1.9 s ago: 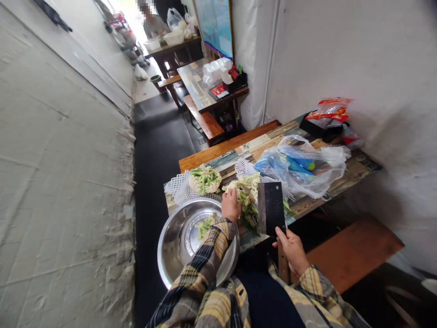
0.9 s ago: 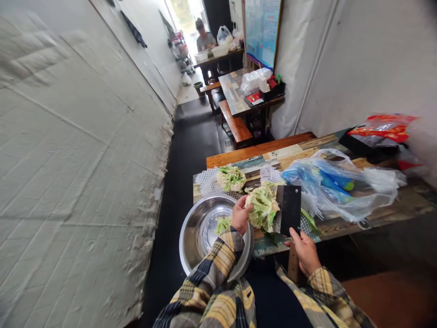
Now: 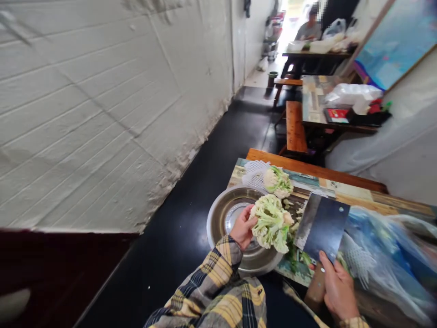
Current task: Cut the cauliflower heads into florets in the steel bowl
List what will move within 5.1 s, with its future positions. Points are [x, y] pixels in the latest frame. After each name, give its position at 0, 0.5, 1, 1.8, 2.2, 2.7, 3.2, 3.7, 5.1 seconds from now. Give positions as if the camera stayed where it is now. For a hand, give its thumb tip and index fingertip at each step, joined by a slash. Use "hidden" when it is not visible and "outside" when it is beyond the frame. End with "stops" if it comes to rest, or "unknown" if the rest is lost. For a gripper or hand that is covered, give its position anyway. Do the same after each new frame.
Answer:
cleaver with wooden handle: [322, 231] [287, 225] [260, 219] [277, 224] [280, 234] [264, 241] [260, 236] [259, 235] [255, 234]
large cauliflower head: [271, 222] [223, 230] [235, 209] [248, 211] [246, 216] [244, 214] [241, 217] [239, 216] [231, 224]
left hand: [259, 220]/[256, 207] [213, 228]/[215, 218] [228, 203]/[229, 198] [249, 223]/[247, 210] [240, 215]/[239, 211] [239, 221]/[237, 216] [237, 223]/[236, 219] [238, 229]/[242, 225] [231, 223]/[232, 219]

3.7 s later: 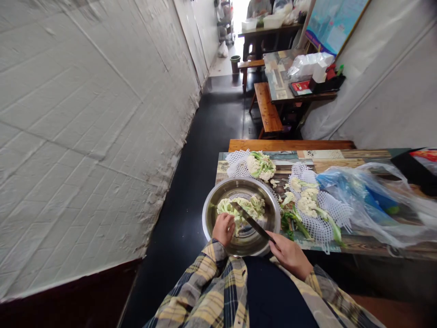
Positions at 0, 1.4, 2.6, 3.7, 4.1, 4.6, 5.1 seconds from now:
large cauliflower head: [231, 211] [226, 222] [231, 208] [228, 207] stops
left hand: [233, 224]/[236, 219] [225, 220]/[225, 216] [231, 218]/[229, 213] [233, 227]/[236, 222] [233, 227]/[235, 222] [234, 226]/[236, 222] [231, 224]/[232, 219]
right hand: [271, 244]/[262, 233] [263, 234]/[267, 244] [271, 239]/[263, 230] [273, 241]/[264, 234] [276, 241]/[268, 233] [275, 240]/[265, 232] [272, 238]/[268, 243]

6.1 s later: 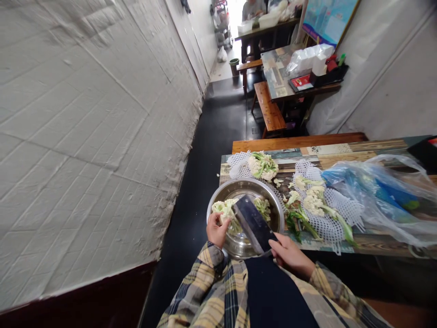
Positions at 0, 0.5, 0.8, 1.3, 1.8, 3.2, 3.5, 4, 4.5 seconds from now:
cleaver with wooden handle: [253, 225] [261, 218] [261, 218] [257, 221] [252, 224] [252, 228] [255, 224] [258, 213] [256, 218]
large cauliflower head: [225, 210] [237, 219] [238, 220] [236, 221] [224, 208] [229, 212] [230, 216] [233, 208] [232, 209]
left hand: [228, 219]/[223, 216] [229, 216]/[223, 218] [228, 224]/[224, 218] [230, 224]/[223, 225] [226, 221]/[219, 223] [232, 221]/[226, 221] [230, 220]/[223, 219] [226, 213]/[223, 218] [230, 217]/[226, 212]
right hand: [270, 239]/[273, 251] [273, 238]/[275, 245] [274, 237]/[275, 245] [272, 242]/[267, 242] [271, 249]/[264, 238] [269, 244]/[265, 245] [270, 240]/[277, 250] [273, 235]/[275, 245] [271, 237]/[269, 242]

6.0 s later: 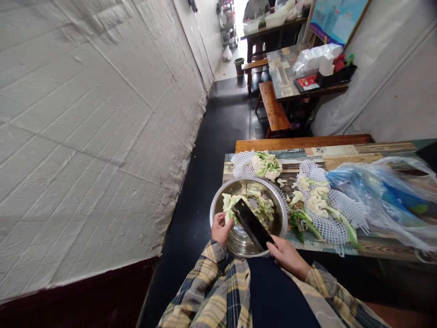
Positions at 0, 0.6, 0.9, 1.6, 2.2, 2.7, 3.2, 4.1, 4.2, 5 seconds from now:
cleaver with wooden handle: [251, 224] [253, 222] [254, 226] [258, 221] [249, 227] [273, 213] [322, 215] [330, 223] [325, 220] [306, 213]
large cauliflower head: [230, 205] [228, 211] [227, 211] [231, 213] [234, 206] [219, 217] hidden hidden hidden hidden
left hand: [233, 219]/[226, 216] [229, 214]/[224, 218] [229, 216]/[224, 219] [227, 220]/[224, 219] [234, 226]/[228, 217] [213, 218]/[216, 210] unknown
right hand: [267, 242]/[267, 250] [273, 246]/[264, 235] [271, 245]/[268, 250] [274, 241]/[268, 241] [272, 246]/[263, 240] [284, 236]/[283, 240] [320, 236]/[320, 249] [328, 244]/[327, 254] [325, 240]/[325, 250] [306, 232]/[308, 243]

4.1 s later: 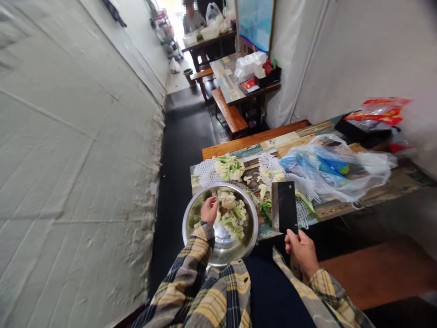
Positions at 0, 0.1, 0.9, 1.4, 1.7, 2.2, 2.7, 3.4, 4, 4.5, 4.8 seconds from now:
cleaver with wooden handle: [285, 210] [281, 208] [264, 208] [282, 206] [296, 215] [295, 208] [251, 209] [232, 229] [225, 233] [225, 230] [222, 242]
small cauliflower piece: [263, 190] [263, 190] [263, 190] [263, 190] [262, 185] [260, 183] [220, 210] [209, 222] [206, 227] [207, 230] [206, 232]
left hand: [220, 202]/[218, 199] [206, 210]/[205, 208] [213, 225]/[210, 220] [245, 192]/[248, 191] [270, 197]/[270, 195] [263, 186]/[259, 184] [223, 219]/[215, 207] [207, 222]/[200, 227] [202, 233]/[200, 235] stops
right hand: [286, 229]/[288, 238] [283, 227]/[287, 235] [267, 226]/[272, 235] [282, 223]/[283, 232] [296, 233]/[293, 243] [297, 227]/[294, 237] [260, 230]/[263, 238] [251, 249]/[245, 241] [248, 254]/[240, 244] [244, 250]/[239, 244] [244, 255]/[238, 254]

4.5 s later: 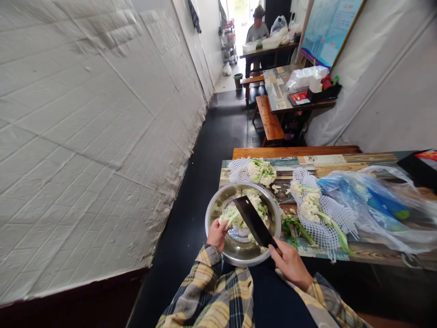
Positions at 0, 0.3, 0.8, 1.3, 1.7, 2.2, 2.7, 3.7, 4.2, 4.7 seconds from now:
cleaver with wooden handle: [253, 221] [247, 231] [296, 212] [346, 233] [363, 228] [323, 194] [324, 198] [280, 195] [289, 183] [267, 210]
small cauliflower piece: [230, 217] [229, 218] [237, 211] hidden hidden hidden hidden hidden hidden hidden
medium cauliflower chunk: [310, 208] [310, 208] [310, 208] [310, 208] [310, 208] [306, 205] [301, 203] [252, 211] [252, 208] [241, 210]
left hand: [229, 220]/[226, 220] [229, 217]/[226, 217] [238, 212]/[234, 211] unknown
right hand: [270, 246]/[264, 239] [267, 251]/[260, 248] [298, 233]/[299, 244] [343, 252]/[338, 261] [350, 243]/[348, 249] [329, 209]/[327, 208] [325, 210]/[321, 212] [286, 213]/[283, 214] [296, 202]/[295, 204] [287, 233]/[283, 235]

